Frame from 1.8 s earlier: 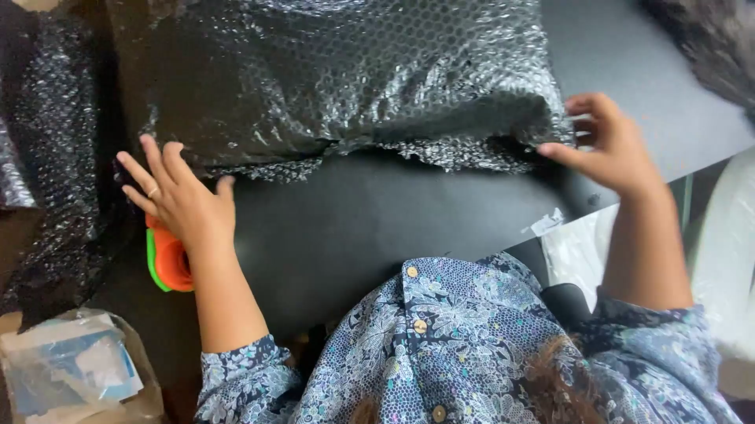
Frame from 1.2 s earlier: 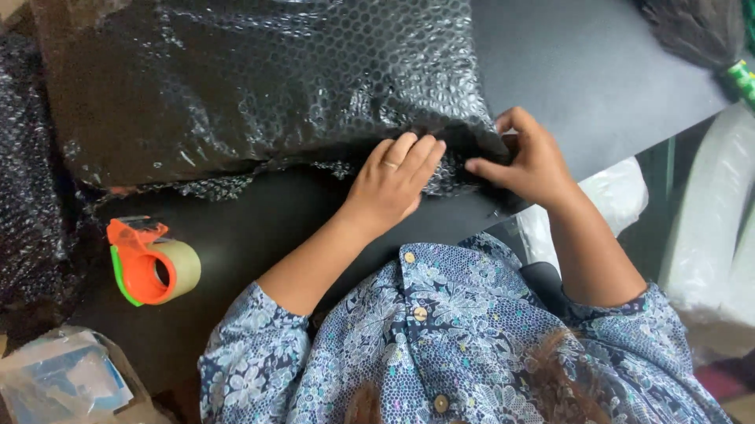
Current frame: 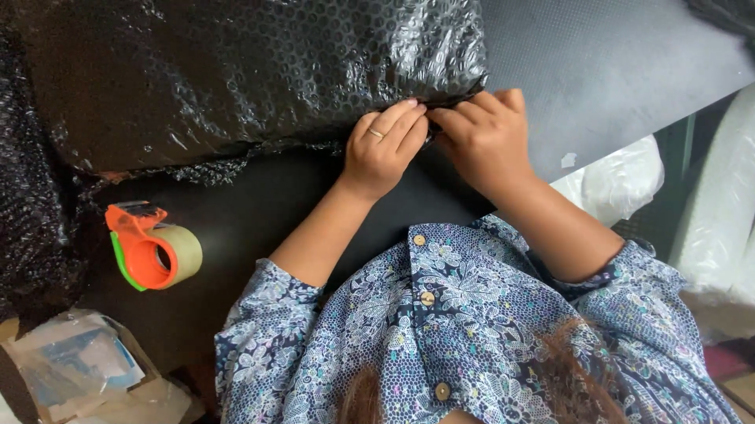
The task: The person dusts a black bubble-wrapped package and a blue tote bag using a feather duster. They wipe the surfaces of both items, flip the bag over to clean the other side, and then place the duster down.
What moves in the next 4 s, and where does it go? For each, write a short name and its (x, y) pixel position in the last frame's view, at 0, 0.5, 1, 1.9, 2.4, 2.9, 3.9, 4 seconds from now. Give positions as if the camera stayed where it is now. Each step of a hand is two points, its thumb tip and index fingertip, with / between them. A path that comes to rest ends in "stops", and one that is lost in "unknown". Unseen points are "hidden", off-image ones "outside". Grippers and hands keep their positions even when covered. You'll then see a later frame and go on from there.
small piece of clear tape: hidden hidden hidden (503, 190) (401, 140) (391, 96) (392, 74) (393, 74)
left hand: (424, 122)/(425, 120) (452, 167)/(457, 148) (445, 137)/(438, 99) (481, 144)/(443, 90) (507, 161)/(471, 122) (511, 162)/(479, 112) (496, 184)/(484, 132) (488, 184)/(475, 135)
right hand: (432, 115)/(434, 115) (451, 103)/(479, 93) (500, 93)/(516, 97) (502, 206)/(520, 227) (425, 123)/(425, 121) (420, 85)/(413, 101) (402, 93)/(400, 56) (402, 92)/(401, 55)

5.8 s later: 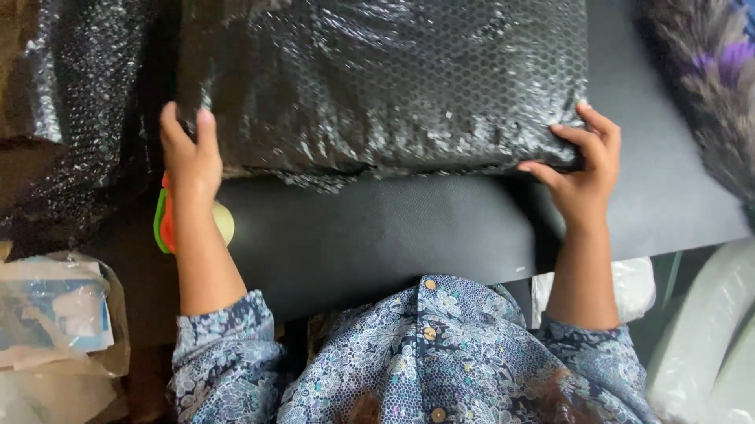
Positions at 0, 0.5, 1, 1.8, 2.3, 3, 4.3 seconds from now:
black bubble-wrapped package: (387, 65) (393, 86) (398, 82) (388, 68) stops
feather duster with green handle: (714, 88) (709, 80) (704, 73) (347, 8) (348, 40) outside outside
left hand: (202, 112)/(172, 103) (263, 220)/(193, 173) (247, 196)/(174, 183) (323, 215)/(286, 179) (323, 216)/(288, 180) (321, 209)/(287, 176) (316, 215)/(281, 179)

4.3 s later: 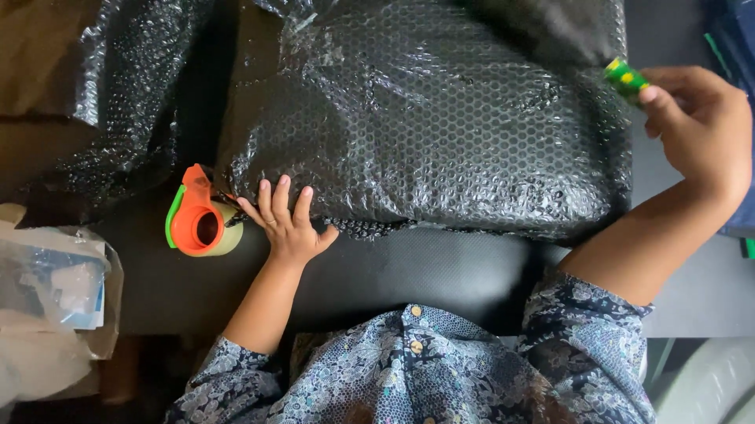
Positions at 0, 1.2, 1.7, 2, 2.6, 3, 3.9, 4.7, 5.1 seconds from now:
black bubble-wrapped package: (431, 106) (431, 106) (431, 106) (431, 106) (431, 106) (431, 106) (437, 90) (429, 83) (429, 83)
feather duster with green handle: (549, 24) (538, 123) (545, 114) (619, 54) (520, 165) (532, 135) outside outside outside
left hand: (336, 227)/(308, 187) (335, 226)/(306, 188) (335, 228)/(304, 189) (336, 229)/(305, 189) (334, 228)/(304, 189) (342, 228)/(317, 189) (418, 226)/(418, 179) (400, 243)/(409, 225) (401, 239)/(409, 224)
right hand: (644, 86)/(641, 82) (710, 183)/(708, 169) (725, 192)/(724, 172) (747, 157)/(750, 150) (700, 192)/(705, 173) unknown

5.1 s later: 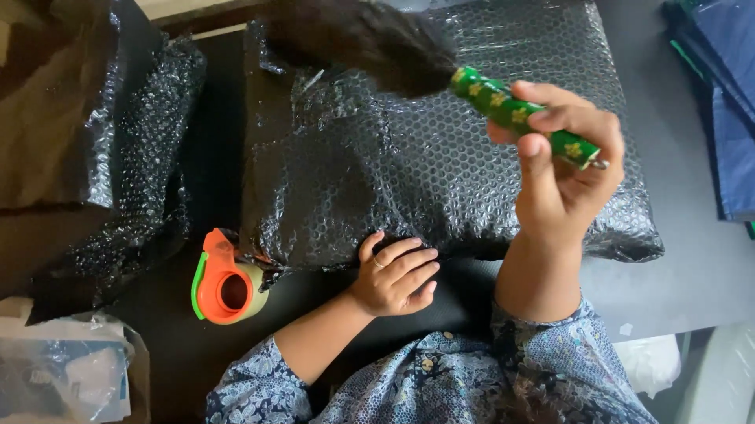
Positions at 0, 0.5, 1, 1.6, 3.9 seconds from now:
feather duster with green handle: (401, 53) (595, 15) (319, 186) (305, 198) (739, 220)
left hand: (434, 283)/(438, 266) (434, 279)/(436, 266) (440, 273)/(442, 260) (439, 272)/(441, 258) (439, 260)/(438, 228)
right hand: (537, 136)/(551, 120) (643, 83)/(652, 61) (465, 212)/(469, 195) (458, 243)/(459, 226) outside

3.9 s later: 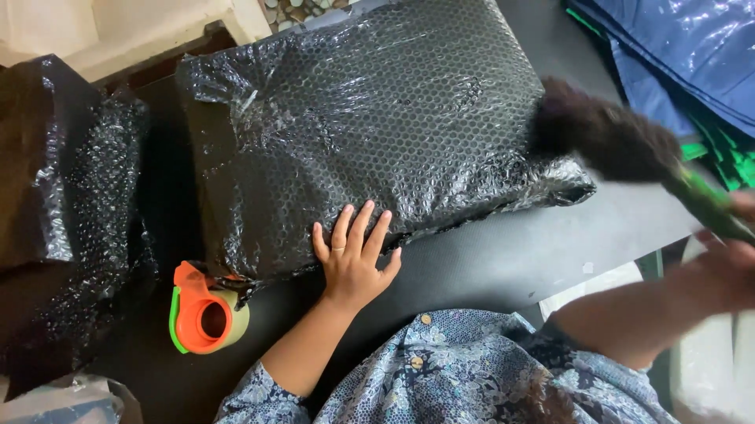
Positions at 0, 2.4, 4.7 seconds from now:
left hand: (397, 244)/(388, 214) (250, 257)/(227, 232) (223, 262)/(191, 245)

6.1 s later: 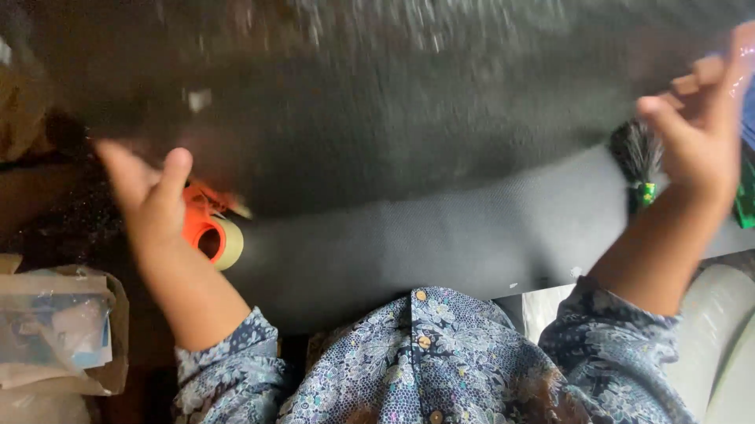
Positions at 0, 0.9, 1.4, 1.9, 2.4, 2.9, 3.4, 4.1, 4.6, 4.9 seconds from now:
black bubble-wrapped package: (389, 77) (398, 109) (391, 103) stops
feather duster with green handle: (637, 141) (637, 141) (632, 86) (277, 134) outside outside (284, 55) (403, 12) (372, 81) outside
left hand: (180, 153)/(113, 113) (231, 175)/(216, 160) (351, 206)/(327, 174) (351, 207)/(327, 176) (351, 208)/(329, 178) (350, 209)/(327, 179) stops
right hand: (642, 110)/(705, 63) (590, 162)/(598, 139) (663, 195)/(672, 191) (491, 119)/(478, 99) (481, 70)/(475, 52) (467, 56)/(464, 43) (462, 83)/(447, 73) (562, 72)/(545, 70) (549, 98)/(529, 92) (574, 54)/(555, 54)

